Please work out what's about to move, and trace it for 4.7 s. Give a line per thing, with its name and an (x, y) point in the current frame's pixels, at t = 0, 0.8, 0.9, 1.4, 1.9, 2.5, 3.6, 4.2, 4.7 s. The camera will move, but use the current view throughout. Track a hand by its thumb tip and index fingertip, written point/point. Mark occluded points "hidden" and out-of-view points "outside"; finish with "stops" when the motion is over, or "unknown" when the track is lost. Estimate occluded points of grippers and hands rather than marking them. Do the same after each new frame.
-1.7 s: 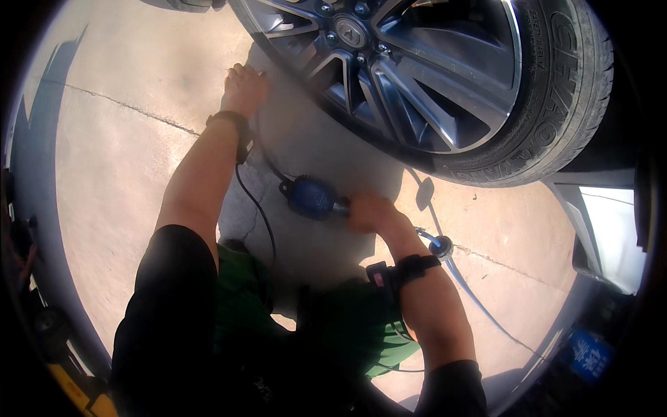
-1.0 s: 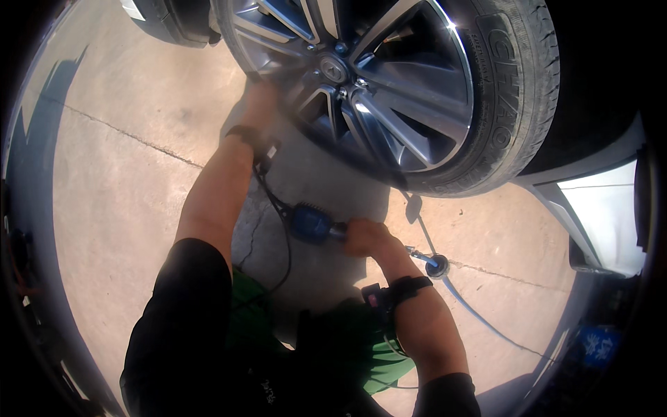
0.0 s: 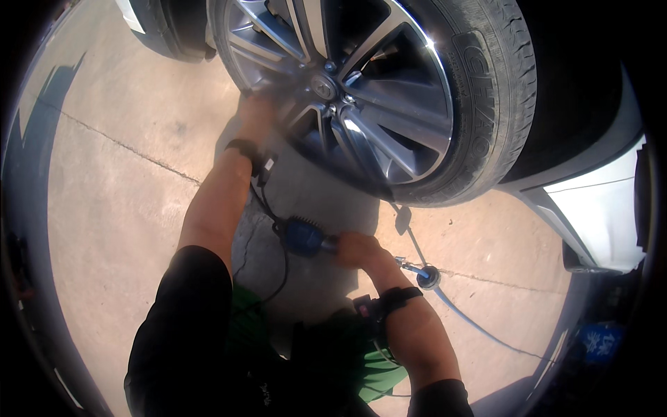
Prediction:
digital tire inflator gauge: (302, 237) (301, 239) (306, 240) (303, 241) (300, 240) (307, 242) (279, 287) outside outside
blue air hose with ball stopper: (428, 277) (428, 275) (432, 279) (430, 278) (428, 276) (432, 281) (409, 337) hidden outside
left hand: (267, 99)/(268, 100) (267, 104)/(269, 104) (271, 105)/(272, 105) (274, 103)/(272, 105) (266, 102)/(266, 103) (277, 104)/(272, 103) (179, 171)/(197, 170) unknown
right hand: (340, 256)/(341, 248) (340, 259)/(339, 248) (341, 259)/(341, 249) (341, 259)/(335, 246) (339, 260)/(334, 246) (339, 261)/(338, 246) (316, 312)/(327, 299) outside outside

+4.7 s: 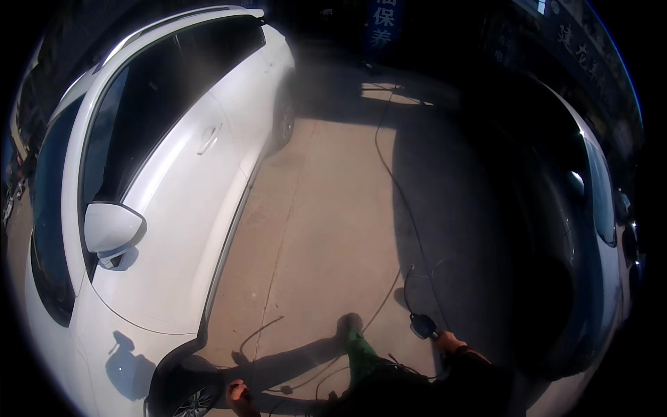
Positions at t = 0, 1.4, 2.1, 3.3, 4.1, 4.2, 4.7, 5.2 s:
digital tire inflator gauge: (423, 326) (413, 220) (392, 115) (371, 64) (306, 45) (303, 45) (274, 40) (253, 45)
blue air hose with ball stopper: (417, 240) (411, 148) (381, 88) (370, 49) hidden hidden hidden hidden
left hand: (242, 386)/(240, 383) (297, 116)/(298, 116) (309, 73)/(309, 73) (318, 36)/(319, 37) (259, 33)/(263, 35) (258, 33)/(262, 35) (231, 38)/(234, 39) (205, 45)/(204, 45)
right hand: (436, 341)/(436, 337) (397, 236)/(402, 237) (390, 119)/(391, 120) (368, 65)/(368, 65) (284, 39)/(283, 40) (281, 39)/(281, 39) (268, 41)/(268, 41) (254, 47)/(256, 48)

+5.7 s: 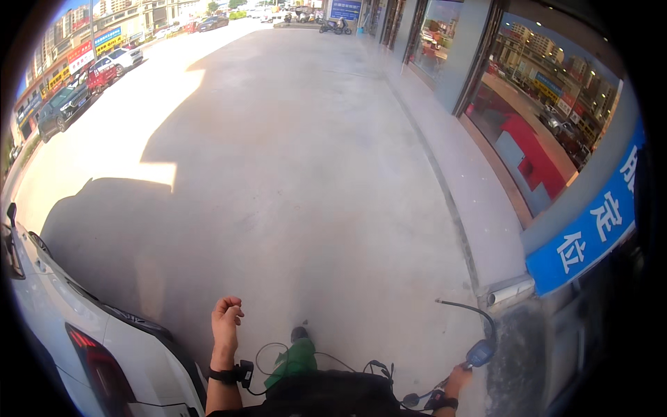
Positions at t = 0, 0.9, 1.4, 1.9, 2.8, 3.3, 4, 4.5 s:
digital tire inflator gauge: (480, 353) (432, 197) (344, 164) (179, 92) (176, 62) (145, 85) (121, 104) (87, 153)
blue air hose with ball stopper: (411, 400) (366, 284) (342, 132) (254, 143) (190, 103) (159, 118) (130, 140) (133, 166)
left hand: (237, 308)/(238, 303) (317, 136)/(320, 136) (334, 165)/(350, 175) (263, 169)/(261, 181) (241, 186)/(248, 186) (219, 157)/(226, 155) (177, 173)/(183, 171) (203, 182)/(202, 177)
right hand: (462, 365)/(464, 366) (414, 193)/(414, 198) (350, 145)/(357, 153) (194, 103)/(191, 109) (175, 69)/(171, 73) (146, 92)/(141, 96) (118, 117)/(116, 119) (98, 162)/(94, 166)

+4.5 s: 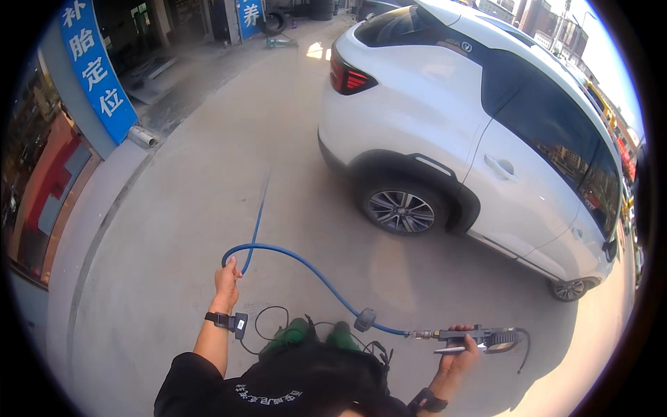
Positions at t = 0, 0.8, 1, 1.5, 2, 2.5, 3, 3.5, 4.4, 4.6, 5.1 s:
digital tire inflator gauge: (499, 340) (386, 237) (369, 236) (369, 254) (367, 254) (368, 255) (369, 250) (351, 239) (359, 251) stops
blue air hose with ball stopper: (365, 320) (286, 224) (303, 204) (315, 235) (333, 219) (341, 217) (334, 226) (313, 218) (324, 216) stops
left hand: (235, 258)/(235, 271) (295, 230)/(293, 213) (336, 249)/(341, 227) (347, 253)/(348, 244) (350, 245)/(355, 239) (357, 237)/(364, 232) (351, 242)/(355, 243) (334, 234)/(335, 233) (344, 240)/(346, 241) stops
right hand: (466, 336)/(472, 326) (351, 231)/(353, 229) (342, 230)/(343, 225) (406, 249)/(392, 248) (388, 270)/(384, 279) (385, 272)/(387, 270) (405, 238)/(405, 238) (404, 232)/(402, 233) (404, 227)/(400, 228) stops

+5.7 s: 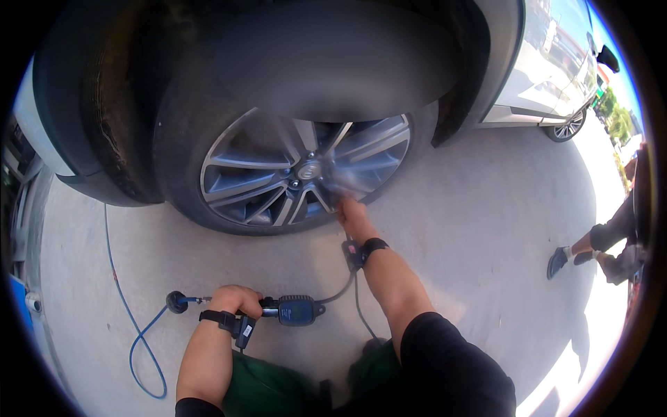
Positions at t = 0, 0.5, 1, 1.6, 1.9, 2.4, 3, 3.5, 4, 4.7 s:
digital tire inflator gauge: (296, 311) (295, 312) (301, 309) (315, 298) (316, 293) (314, 299) (298, 310) (298, 310) (300, 309) (317, 309)
blue air hose with ball stopper: (177, 302) (175, 304) (174, 304) (179, 302) (179, 297) (178, 299) (181, 297) (181, 297) (183, 299) (189, 309)
left hand: (250, 318)/(258, 304) (248, 320)/(256, 305) (250, 318)/(259, 307) (268, 306)/(267, 302) (272, 303)/(271, 299) (267, 305)/(266, 300) (250, 314)/(260, 301) (249, 316)/(258, 301) (250, 317)/(258, 302) (272, 320)/(272, 309)
right hand: (343, 196)/(340, 200) (338, 199)/(334, 201) (342, 196)/(337, 200) (346, 192)/(348, 195) (349, 191)/(352, 192) (343, 203)/(340, 206) (346, 210)/(339, 219) (346, 203)/(336, 212) (347, 201)/(340, 209) (346, 200)/(339, 207)

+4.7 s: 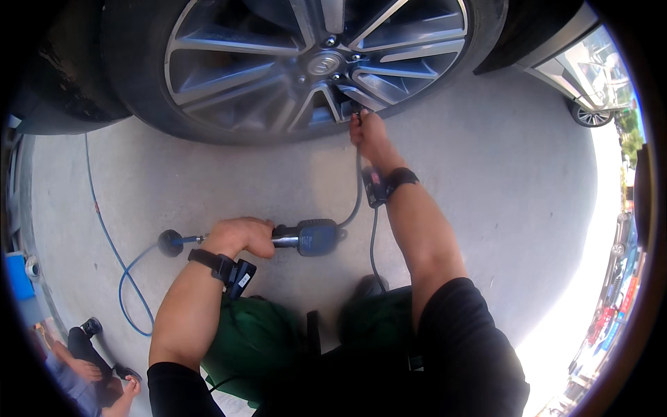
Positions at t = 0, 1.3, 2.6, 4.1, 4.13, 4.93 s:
digital tire inflator gauge: (318, 238) (315, 228) (330, 225) (343, 205) (343, 205) (333, 211)
blue air hose with ball stopper: (170, 243) (191, 241) (169, 236) hidden hidden (177, 227)
left hand: (265, 251)/(265, 235) (281, 242)/(270, 236) (287, 236)/(271, 232) unknown
right hand: (363, 110)/(354, 117) (356, 97)/(344, 108) (357, 105)/(352, 108) (366, 101)/(364, 103) (366, 101)/(363, 103) (362, 102)/(358, 103)

